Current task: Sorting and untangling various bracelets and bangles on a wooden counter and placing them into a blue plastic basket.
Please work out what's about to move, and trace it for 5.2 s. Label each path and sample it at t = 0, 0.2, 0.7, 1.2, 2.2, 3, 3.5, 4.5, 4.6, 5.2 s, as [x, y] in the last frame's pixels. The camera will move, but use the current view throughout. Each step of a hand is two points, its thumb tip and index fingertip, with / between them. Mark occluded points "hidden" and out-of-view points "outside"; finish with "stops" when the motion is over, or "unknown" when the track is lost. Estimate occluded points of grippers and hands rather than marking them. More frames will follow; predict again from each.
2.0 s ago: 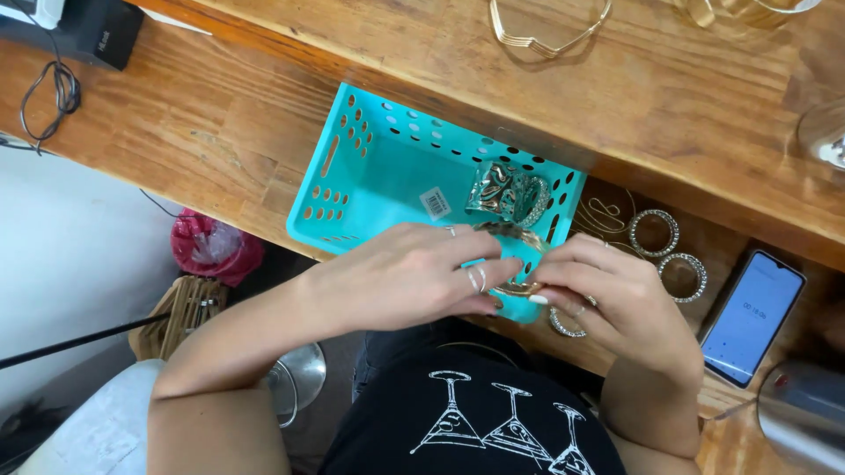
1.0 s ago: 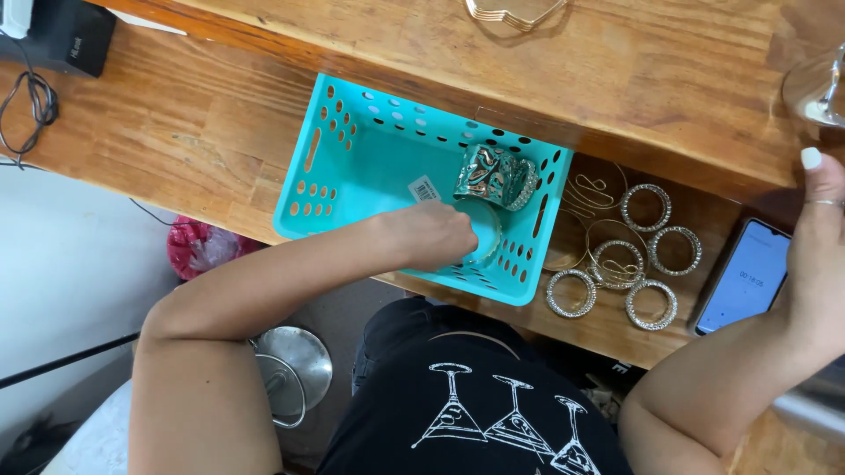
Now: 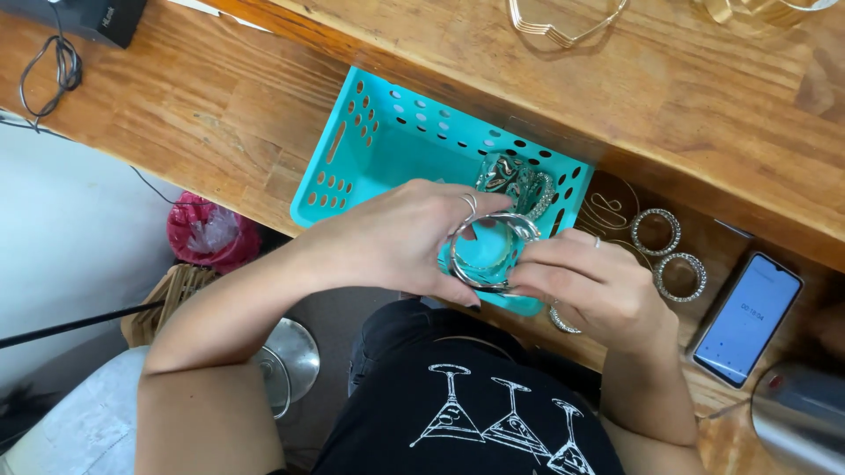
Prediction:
twisted silver bangle: [491, 251] [461, 164] [454, 176] [454, 169] stops
wavy gold wire bangle: [566, 16] [566, 16] [566, 16] [566, 16] [426, 228] [412, 206] stops
wide gold band with tag: [763, 9] [763, 9] [763, 9] [763, 9] [618, 230] [404, 142] [392, 143] [398, 149] stops
rhinestone bracelet: [569, 314] [569, 314] [569, 314] [569, 314] [569, 314] [569, 314] [569, 314] [519, 265] [506, 265] [514, 251]
left hand: [474, 301]/[507, 202] [452, 219]/[462, 143] [442, 214]/[449, 152] [552, 70]/outside [407, 234]/[409, 235] [405, 184]/[392, 190] [391, 185]/[384, 171] [488, 306]/[424, 275] [488, 307]/[424, 276] [568, 370]/[562, 334]
right hand: [521, 284]/[516, 271] [554, 265]/[578, 210] [660, 230]/[694, 188] [755, 83]/outside [605, 291]/[630, 289] [609, 335]/[622, 320] [579, 332]/[583, 318] [525, 268]/[534, 276] [525, 260]/[524, 270] [683, 281]/[677, 275]

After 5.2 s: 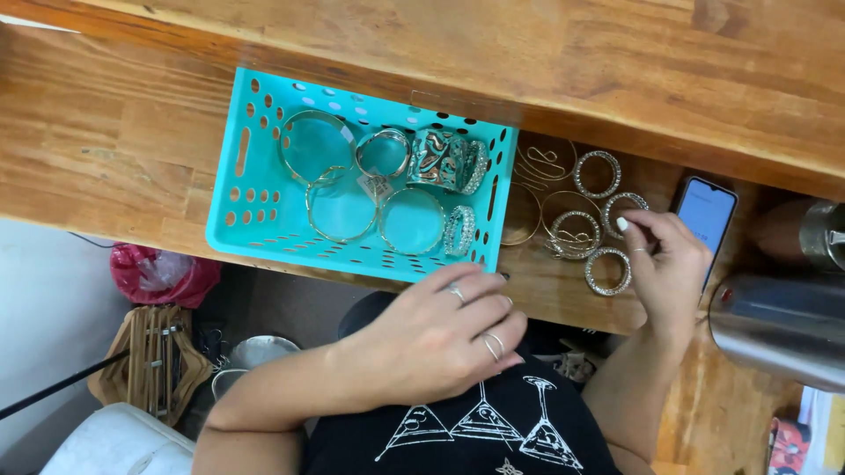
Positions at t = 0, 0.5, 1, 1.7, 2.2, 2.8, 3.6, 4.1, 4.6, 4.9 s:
gold wire swirl armlet: [572, 226] [615, 238] [449, 232] [326, 205] stops
rhinestone bracelet: [597, 174] [597, 174] [597, 174] [597, 174] [650, 205] [548, 221] [447, 238] stops
gold wire swirl armlet: [543, 162] [543, 162] [543, 162] [543, 162] [543, 162] [543, 162] [543, 162] [547, 260] [307, 129] [311, 145]
left hand: [525, 348]/[512, 314] [562, 329]/[584, 313] [439, 320]/[464, 292] [290, 233]/[294, 214] [408, 266]/[413, 231] [441, 286]/[408, 218] [548, 354]/[530, 331] [538, 331]/[561, 310] [333, 156]/[334, 157] [345, 192]/[323, 125]
right hand: [629, 226]/[623, 221] [610, 262]/[604, 261] [592, 330]/[587, 308] [606, 207]/[611, 197] [664, 227]/[657, 221] [449, 245]/[448, 245] [545, 188]/[567, 157] [553, 322]/[563, 321] [536, 250]/[531, 240] [517, 245]/[520, 234]

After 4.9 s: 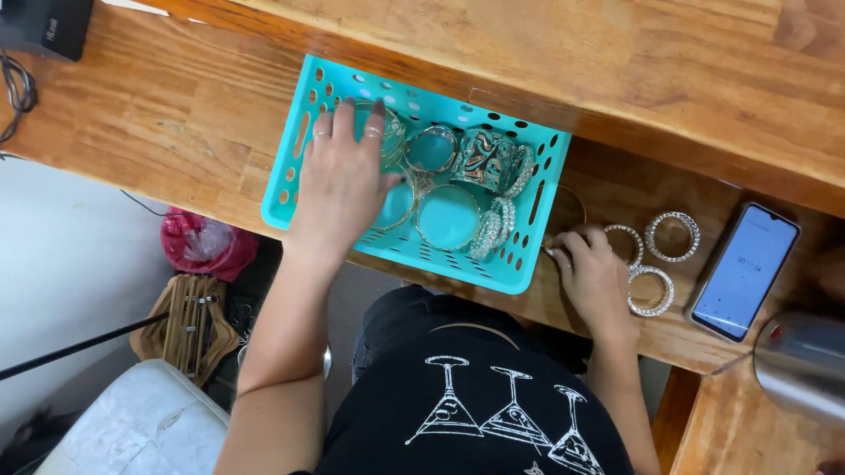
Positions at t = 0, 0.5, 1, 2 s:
plain gold band: [564, 222] [576, 301] [370, 190] [373, 187]
rhinestone bracelet: [618, 247] [618, 247] [618, 247] [503, 218]
left hand: [394, 178]/[382, 111] [554, 333]/[557, 300] [372, 205]/[327, 214] [468, 301]/[453, 218]
right hand: [556, 251]/[560, 240] [593, 353]/[600, 345] [599, 265]/[615, 249] [512, 252]/[508, 246]

